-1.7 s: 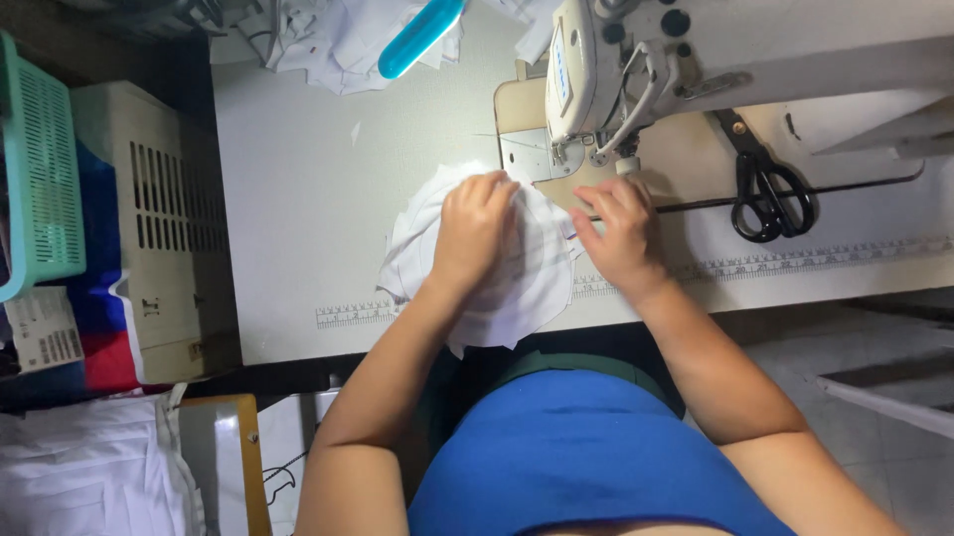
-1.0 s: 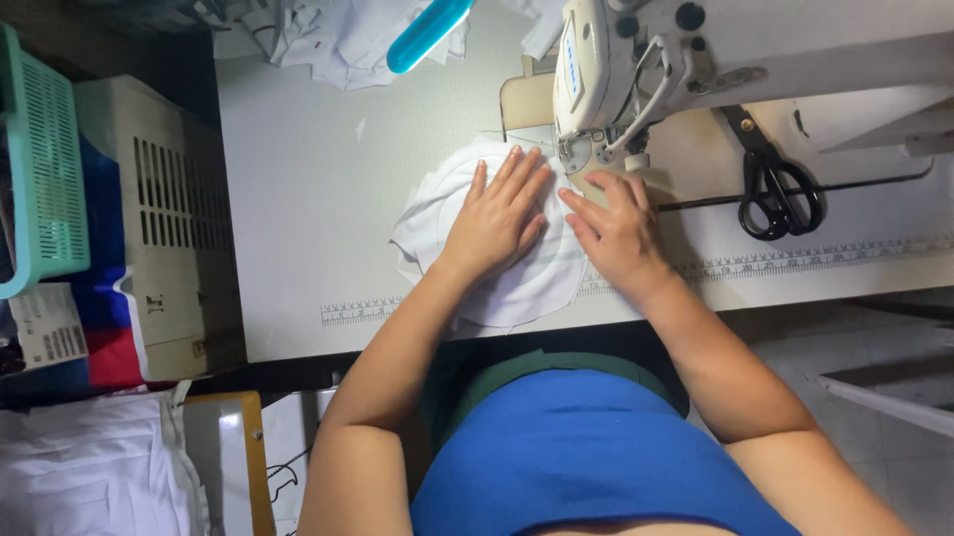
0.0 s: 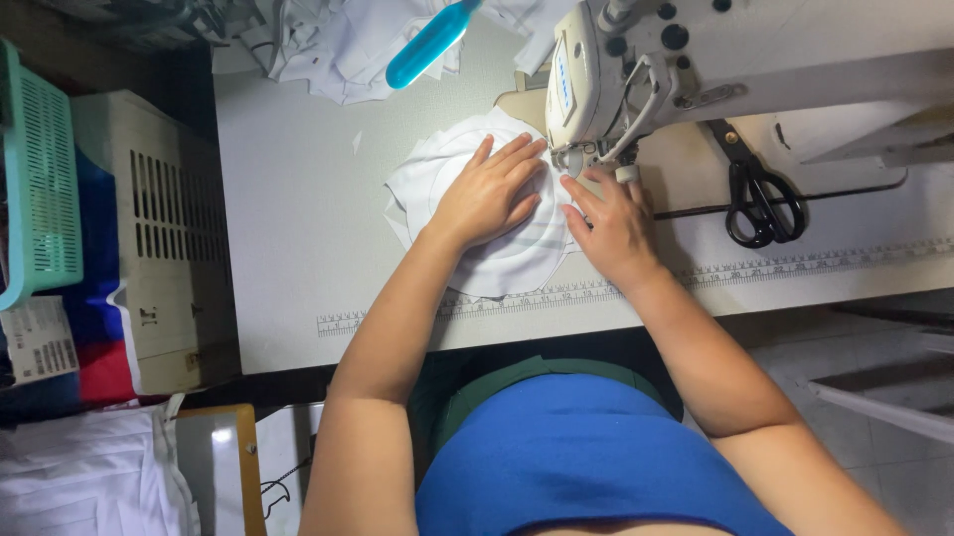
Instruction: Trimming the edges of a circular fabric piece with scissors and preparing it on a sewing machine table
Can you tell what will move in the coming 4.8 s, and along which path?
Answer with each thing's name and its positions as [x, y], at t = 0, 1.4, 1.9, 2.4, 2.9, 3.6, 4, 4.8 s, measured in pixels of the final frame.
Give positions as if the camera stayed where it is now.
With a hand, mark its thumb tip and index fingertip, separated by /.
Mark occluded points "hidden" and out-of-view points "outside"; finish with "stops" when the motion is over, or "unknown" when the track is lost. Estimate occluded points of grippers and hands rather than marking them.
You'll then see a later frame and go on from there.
left hand: [538, 200]/[544, 165] [515, 205]/[513, 151] stops
right hand: [566, 207]/[563, 180] [512, 316]/[519, 250] [514, 318]/[519, 247] [513, 318]/[518, 249] stops

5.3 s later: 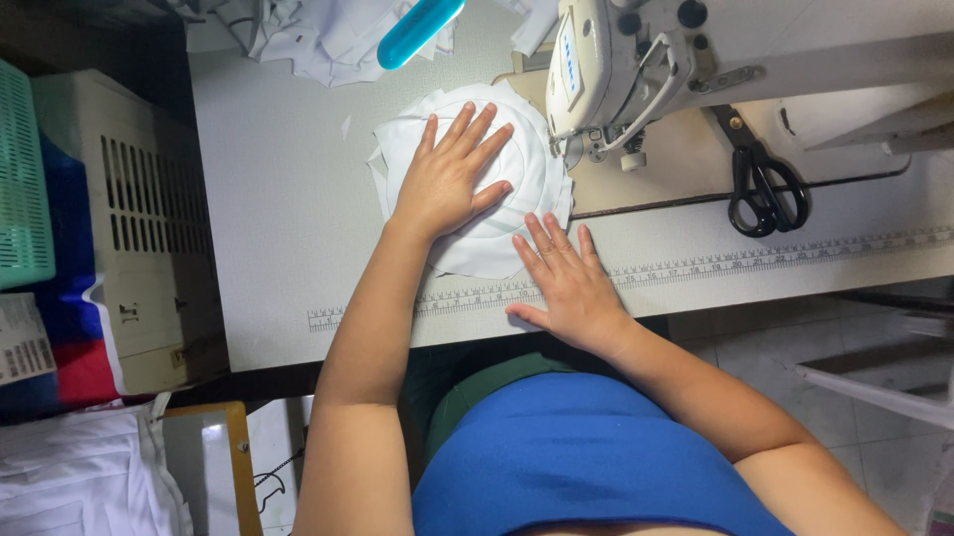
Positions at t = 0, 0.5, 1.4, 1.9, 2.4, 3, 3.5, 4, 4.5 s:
left hand: [513, 184]/[512, 129] [508, 176]/[501, 120] [489, 174]/[508, 125] [497, 191]/[504, 148] [501, 189]/[499, 146] [521, 178]/[524, 131] [522, 175]/[511, 126] [522, 173]/[509, 125] [526, 181]/[527, 133]
right hand: [506, 312]/[514, 238] [509, 306]/[519, 231] [522, 287]/[527, 209] [541, 275]/[541, 212] [538, 269]/[545, 199] [552, 261]/[555, 196] [569, 235]/[565, 175] [570, 243]/[568, 183] [579, 225]/[571, 162]

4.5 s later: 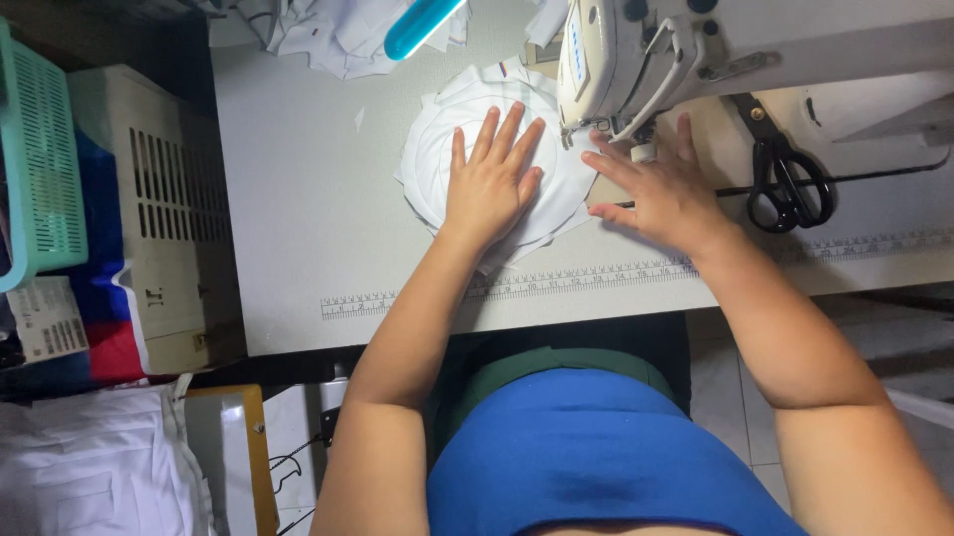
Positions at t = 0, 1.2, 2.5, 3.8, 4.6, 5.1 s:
round white stitched fabric pad: [496, 159] [496, 147] [493, 152] [490, 133] [484, 127] [482, 127]
left hand: [537, 170]/[539, 121] [535, 153]/[535, 106] [553, 187]/[536, 133] [539, 174]/[508, 108] [537, 173]/[495, 105] [533, 164]/[483, 101]
right hand: [589, 215]/[583, 151] [576, 235]/[570, 168] [579, 235]/[571, 182] [565, 232]/[568, 170] [557, 237]/[565, 179] [563, 220]/[568, 164]

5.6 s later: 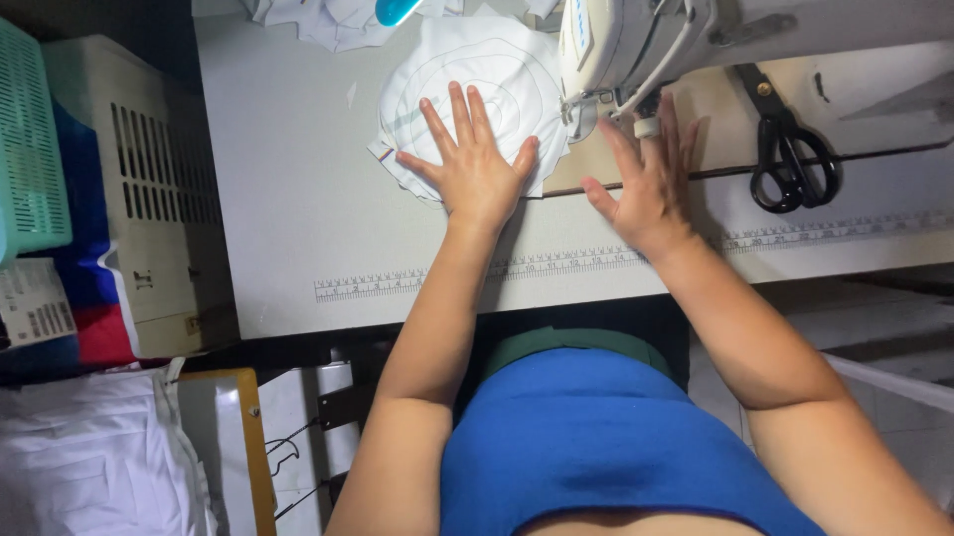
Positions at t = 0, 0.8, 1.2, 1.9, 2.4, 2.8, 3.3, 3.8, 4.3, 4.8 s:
left hand: [531, 140]/[468, 91] [532, 112]/[517, 58] [533, 117]/[509, 59] [427, 110]/[378, 67] [511, 121]/[487, 71] [471, 109]/[435, 62] [531, 120]/[509, 68] [531, 120]/[511, 69] [530, 120]/[509, 65] [527, 127]/[502, 74]
right hand: [582, 179]/[597, 123] [587, 179]/[602, 145] [584, 177]/[597, 142] stops

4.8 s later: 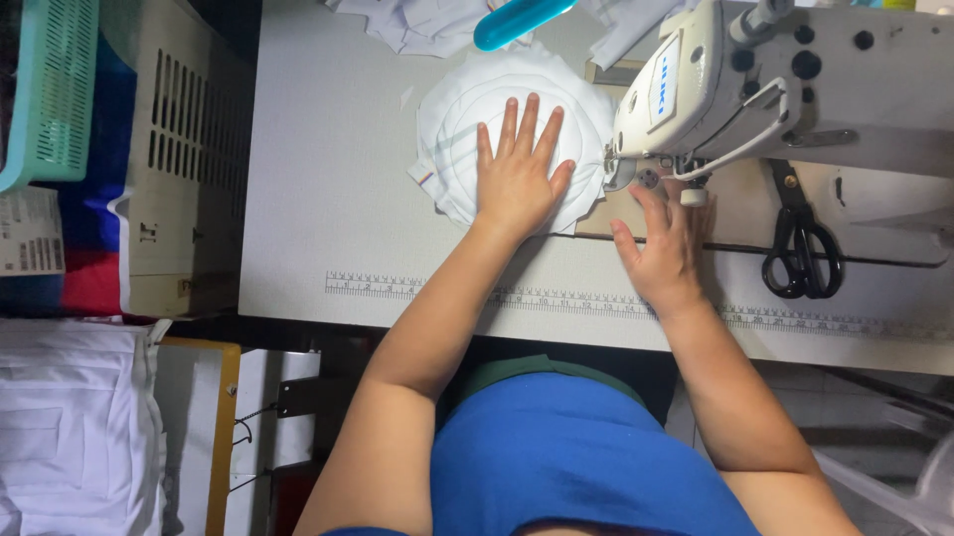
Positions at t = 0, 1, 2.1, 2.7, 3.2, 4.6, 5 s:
round white stitched fabric pad: [514, 140] [616, 251] [527, 188] [522, 180] stops
left hand: [570, 164]/[558, 109] [604, 268]/[605, 236] [581, 215]/[584, 165] [572, 217]/[584, 167] [594, 205]/[599, 147] [573, 196]/[583, 144] [580, 232]/[587, 157]
right hand: [615, 223]/[633, 189] [643, 230]/[641, 208] [613, 269]/[609, 247] [633, 268]/[628, 251] [609, 269]/[606, 241] [582, 279]/[591, 236] [583, 280]/[591, 237]

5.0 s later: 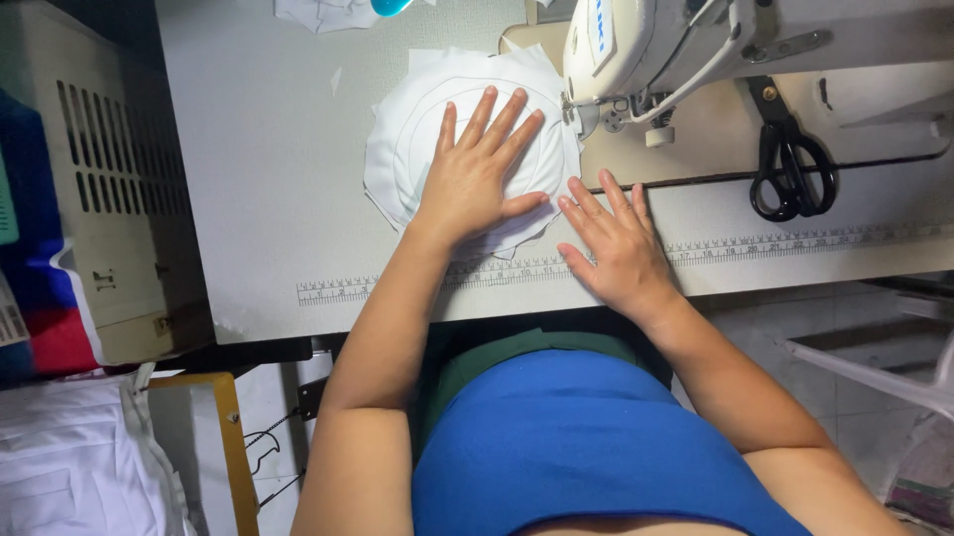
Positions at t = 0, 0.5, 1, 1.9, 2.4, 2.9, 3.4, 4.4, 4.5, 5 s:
round white stitched fabric pad: [473, 152] [473, 149] [475, 149] [475, 149] [475, 142] [473, 128] [467, 127] [464, 129] [464, 128] [473, 136]
left hand: [548, 197]/[540, 114] [543, 210]/[533, 113] [541, 190]/[534, 113] [532, 184]/[534, 113] [533, 175]/[529, 104] [531, 153]/[514, 80] [532, 139]/[498, 73] [535, 139]/[499, 75] [535, 139]/[501, 75] [538, 146]/[501, 82]
right hand: [559, 247]/[560, 200] [575, 257]/[573, 217] [582, 258]/[580, 225] [582, 259]/[581, 225] [583, 258]/[580, 225] [583, 259]/[581, 226] [583, 258]/[580, 227] [584, 258]/[580, 227] [585, 256]/[580, 227] [585, 266]/[579, 238]

